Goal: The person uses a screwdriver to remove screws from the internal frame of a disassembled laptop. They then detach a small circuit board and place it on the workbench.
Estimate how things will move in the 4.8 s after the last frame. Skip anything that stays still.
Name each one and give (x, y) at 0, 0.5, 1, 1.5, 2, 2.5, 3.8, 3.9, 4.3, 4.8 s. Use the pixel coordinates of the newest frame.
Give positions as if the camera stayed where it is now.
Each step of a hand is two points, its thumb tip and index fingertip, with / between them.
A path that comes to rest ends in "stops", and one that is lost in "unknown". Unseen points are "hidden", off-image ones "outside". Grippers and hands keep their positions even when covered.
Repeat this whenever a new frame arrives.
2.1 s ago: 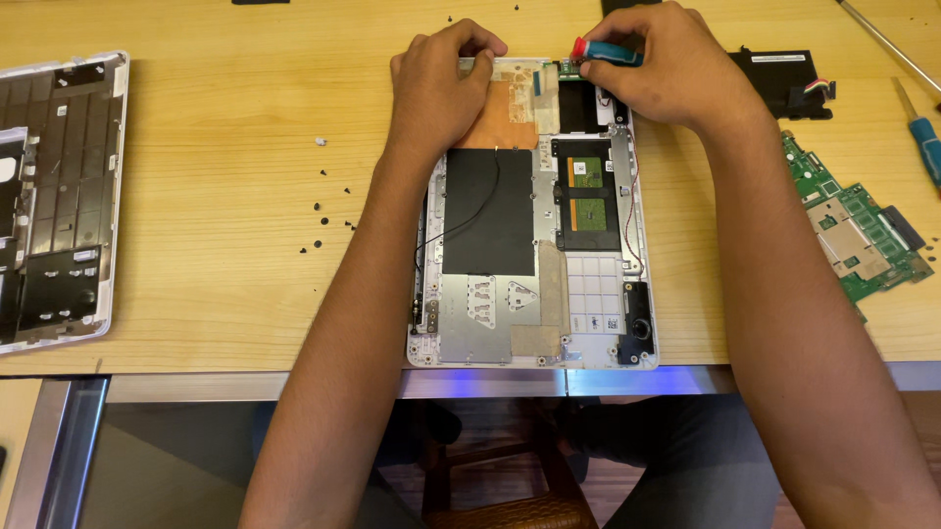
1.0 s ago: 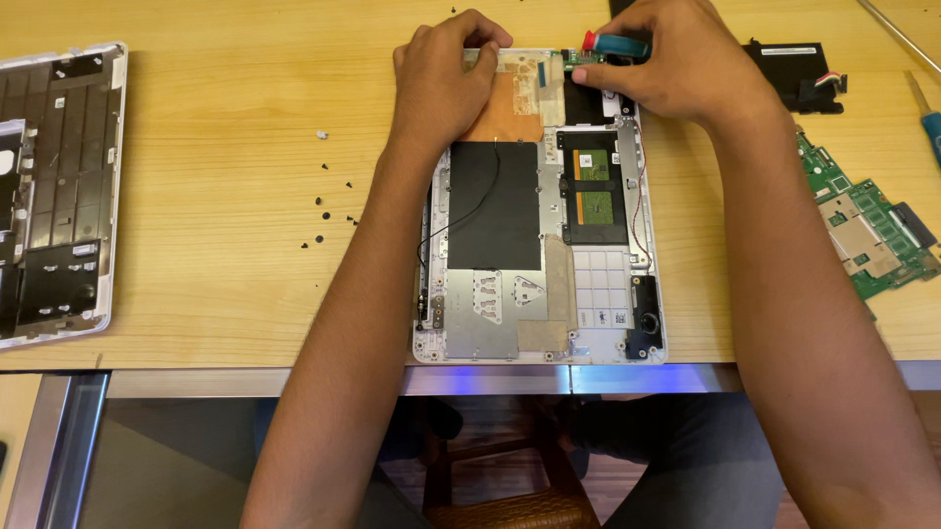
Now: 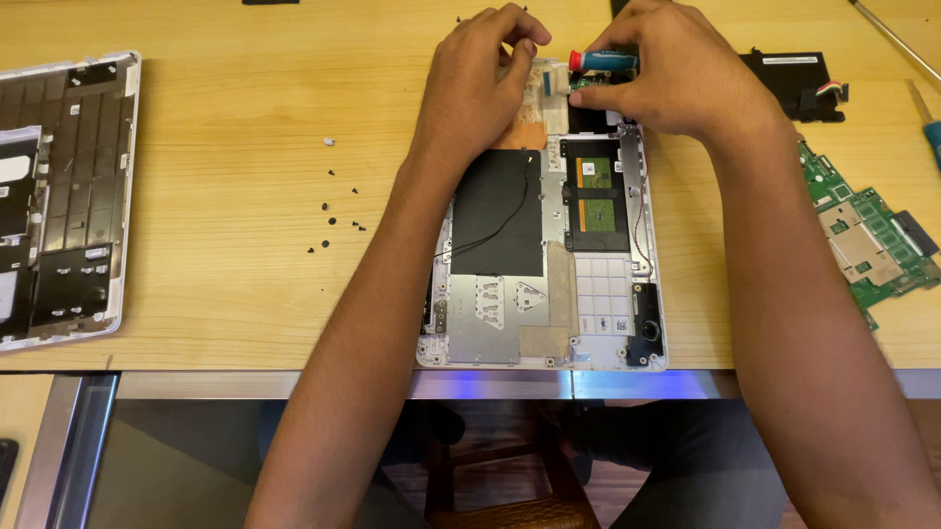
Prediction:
small teal screwdriver with red cap: (607, 62) (633, 29) (624, 55) (636, 49) (629, 53) (636, 29) (615, 57) (618, 55) (625, 57) (618, 54)
small green circuit board: (590, 81) (584, 94) (584, 78) (581, 73) (578, 68) (578, 52) (569, 64) stops
left hand: (522, 43)/(543, 43) (523, 43)/(545, 42) (526, 43)/(545, 44) (552, 78)/(553, 68) (532, 72)/(550, 69) (545, 70)/(558, 49) (544, 70)/(539, 63) (539, 65)/(532, 62) (538, 65)/(533, 65) (533, 66)/(543, 63)
right hand: (575, 98)/(595, 62) (595, 40)/(612, 42) (572, 66)/(625, 84) (609, 63)/(613, 68) (589, 77)/(607, 72) (604, 37)/(610, 32) (584, 77)/(588, 63) (582, 76)/(596, 53) (584, 74)/(604, 76) (580, 76)/(590, 64)

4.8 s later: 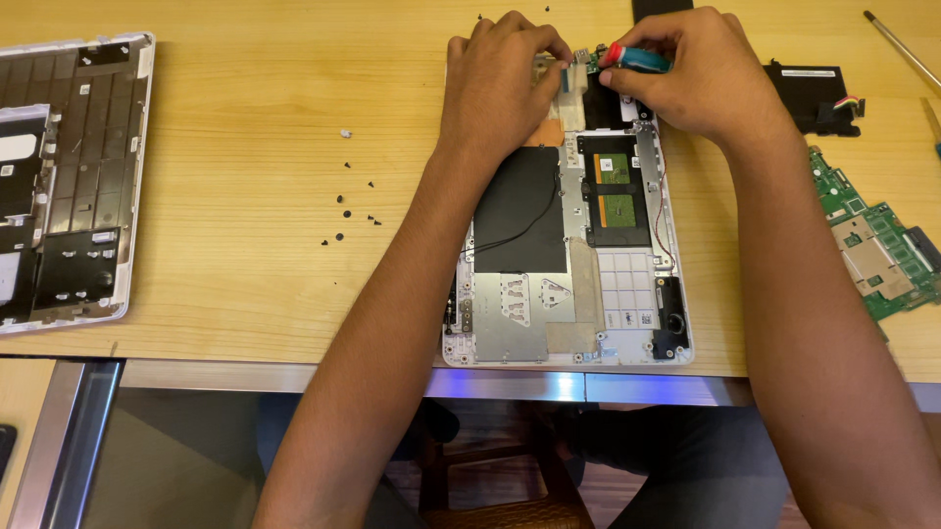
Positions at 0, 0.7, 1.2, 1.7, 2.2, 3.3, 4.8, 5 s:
small teal screwdriver with red cap: (643, 59) (646, 56) (641, 57) (644, 58) (643, 54) (666, 41) (797, 169) (759, 177)
white laptop chassis with copper foil: (563, 207) (563, 207) (563, 207) (563, 207) (563, 207) (565, 206) (574, 263) (577, 252)
small green circuit board: (591, 60) (589, 64) (586, 62) (574, 65) (573, 66) (835, 392) stops
left hand: (556, 66)/(566, 64) (551, 62)/(567, 61) (562, 66)/(570, 60) (569, 68)/(572, 59) (568, 67)/(564, 57) (554, 54)/(554, 59) (669, 461)/(646, 332) (649, 455)/(645, 338)
right hand: (603, 79)/(613, 67) (608, 62)/(621, 64) (603, 70)/(616, 57) (602, 70)/(611, 61) (600, 71)/(611, 62) (647, 52)/(622, 53) (778, 175)/(780, 156) (768, 198)/(738, 144)

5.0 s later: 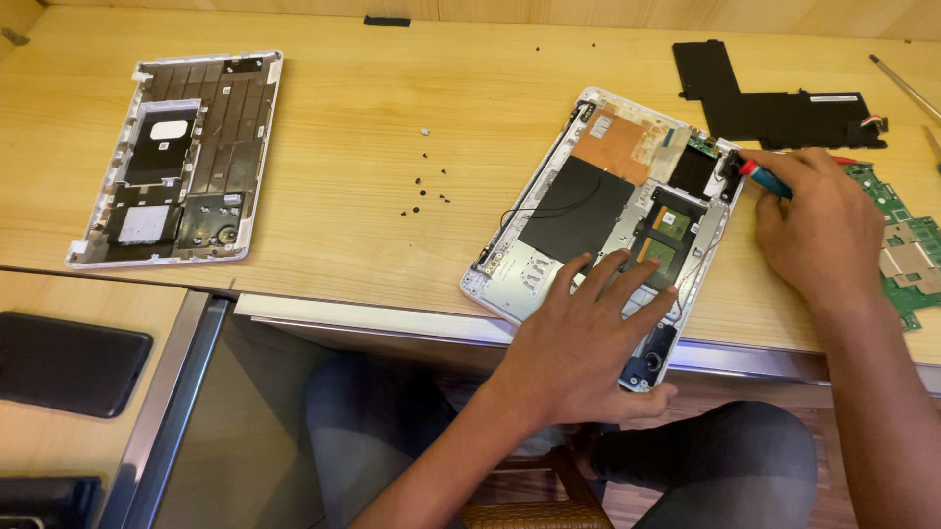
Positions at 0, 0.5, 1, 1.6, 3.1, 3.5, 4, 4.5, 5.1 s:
small teal screwdriver with red cap: (770, 182) (827, 263) (842, 295) (816, 351) (694, 291) (704, 280) (696, 275) (689, 281) (689, 269)
white laptop chassis with copper foil: (610, 235) (646, 240) (634, 227) (627, 216) (632, 174) stops
small green circuit board: (704, 145) (704, 145) (704, 145) (704, 145) (704, 145) (704, 145) (625, 282) stops
left hand: (669, 392)/(667, 293) (620, 386)/(636, 332) (567, 341)/(596, 306) (513, 287)/(550, 269) (593, 253)/(620, 240) (586, 265)/(630, 238) (594, 250)/(623, 234) (606, 248)/(624, 235) (617, 250)/(624, 238)
right hand: (778, 200)/(752, 155) (833, 287)/(819, 252) (835, 310)/(817, 269) (805, 361)/(772, 315) (657, 300)/(645, 268) (653, 292)/(642, 267) (662, 296)/(642, 273) (663, 300)/(634, 272) (643, 302)/(632, 276)

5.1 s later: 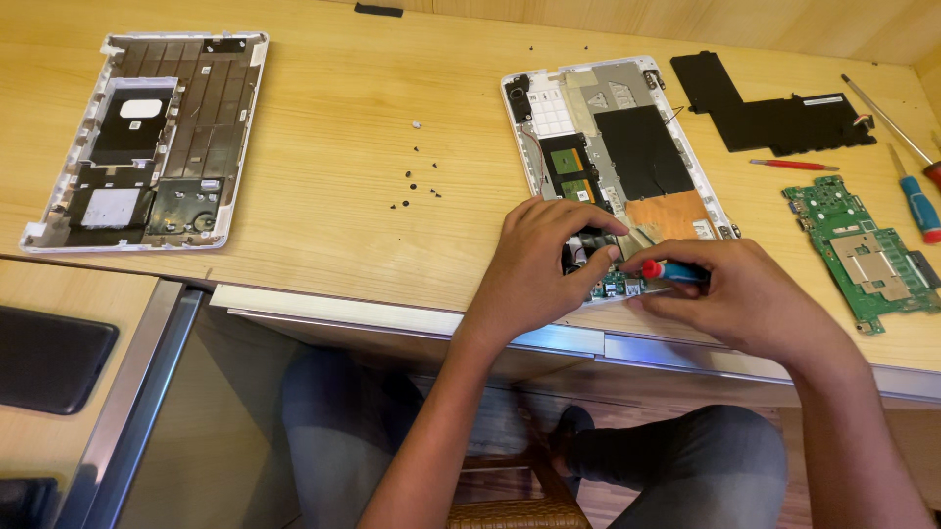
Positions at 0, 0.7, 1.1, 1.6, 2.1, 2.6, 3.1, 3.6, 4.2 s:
small teal screwdriver with red cap: (679, 272) (679, 271) (680, 268) (676, 272) (674, 281) (693, 284) (696, 283) (693, 291) (691, 280)
left hand: (613, 251)/(619, 239) (599, 259)/(622, 241) (594, 272)/(627, 242) (595, 274)/(631, 242) (600, 275)/(634, 241) (601, 277)/(635, 243) (608, 274)/(628, 244) (608, 273)/(629, 249) (622, 267)/(627, 267)
right hand: (634, 303)/(624, 277) (639, 304)/(620, 278) (639, 304)/(620, 277) (632, 307)/(615, 276) (635, 302)/(621, 286) (641, 309)/(630, 277) (640, 306)/(635, 281) (640, 309)/(629, 275) (645, 280)/(648, 294)

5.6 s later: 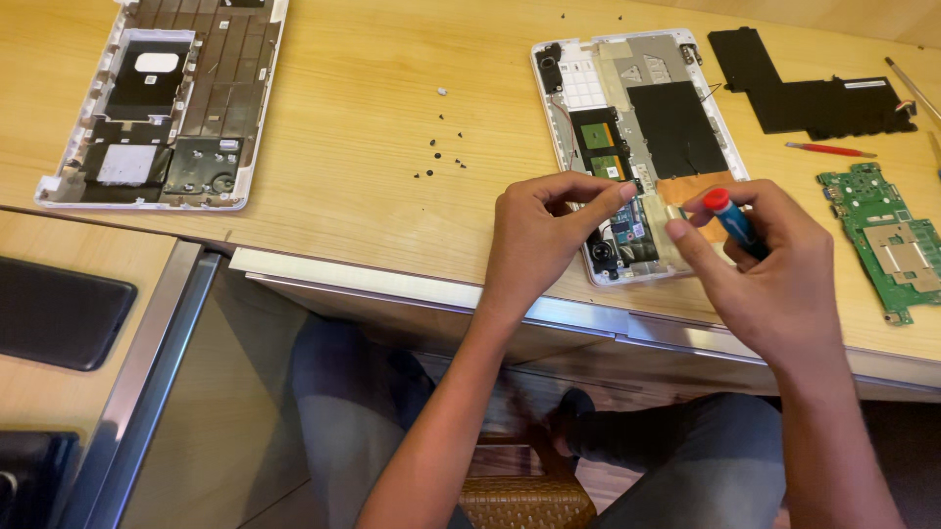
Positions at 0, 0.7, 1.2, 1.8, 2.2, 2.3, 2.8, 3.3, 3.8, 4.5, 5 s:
small teal screwdriver with red cap: (737, 225) (711, 250) (731, 266) (708, 260) (705, 263) (705, 261) (722, 258) stops
small green circuit board: (626, 220) (656, 248) (669, 268) (657, 263) (655, 266) (654, 265) (662, 264) (660, 267) (661, 265) (652, 266) (651, 266)
left hand: (629, 192)/(625, 195) (650, 226)/(635, 236) (639, 209)/(634, 226) (655, 259)/(656, 253) (650, 265)/(659, 247) (651, 267)/(660, 247) (652, 268)/(656, 247) (644, 258)/(648, 252) (650, 267)/(645, 254) (650, 291)/(652, 263) (650, 279)/(654, 265)
right hand: (669, 226)/(691, 218) (650, 272)/(665, 230) (685, 291)/(677, 253) (675, 279)/(655, 247) (675, 285)/(651, 255) (676, 284)/(654, 255) (670, 288)/(672, 262) (669, 287)/(662, 256) stops

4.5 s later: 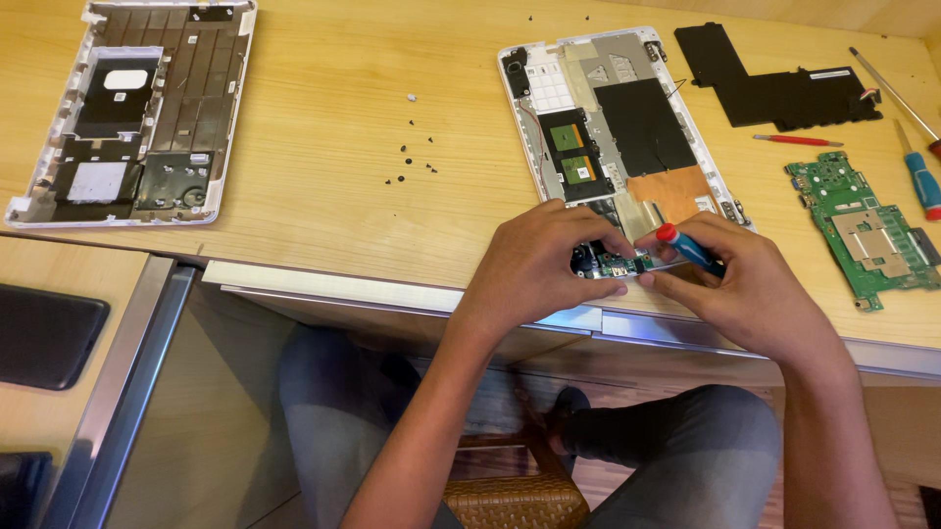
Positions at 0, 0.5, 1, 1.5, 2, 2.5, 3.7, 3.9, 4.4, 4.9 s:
small teal screwdriver with red cap: (692, 251) (692, 251) (690, 253) (689, 254) (691, 255) (730, 237) (653, 298) (660, 301) (659, 307) (660, 311)
white laptop chassis with copper foil: (619, 150) (619, 150) (619, 150) (619, 150) (619, 150) (619, 150) (579, 192) stops
small green circuit board: (625, 263) (624, 264) (622, 264) (623, 265) (623, 263) (620, 229) (552, 65) (553, 68) (544, 84) (549, 80)
left hand: (624, 288)/(624, 260) (623, 276)/(625, 262) (623, 278)/(618, 265) (621, 285)/(625, 261) (618, 279)/(628, 257) (604, 225)/(606, 221) (549, 58)/(546, 58) (546, 60)/(546, 58) (531, 69)/(547, 68) (542, 96)/(547, 77)
right hand: (643, 278)/(641, 254) (641, 281)/(637, 250) (643, 281)/(637, 249) (640, 281)/(632, 252) (663, 276)/(649, 250) (714, 245)/(729, 211) (642, 310)/(612, 280) (643, 312)/(614, 289) (640, 313)/(607, 291) (640, 317)/(607, 302)

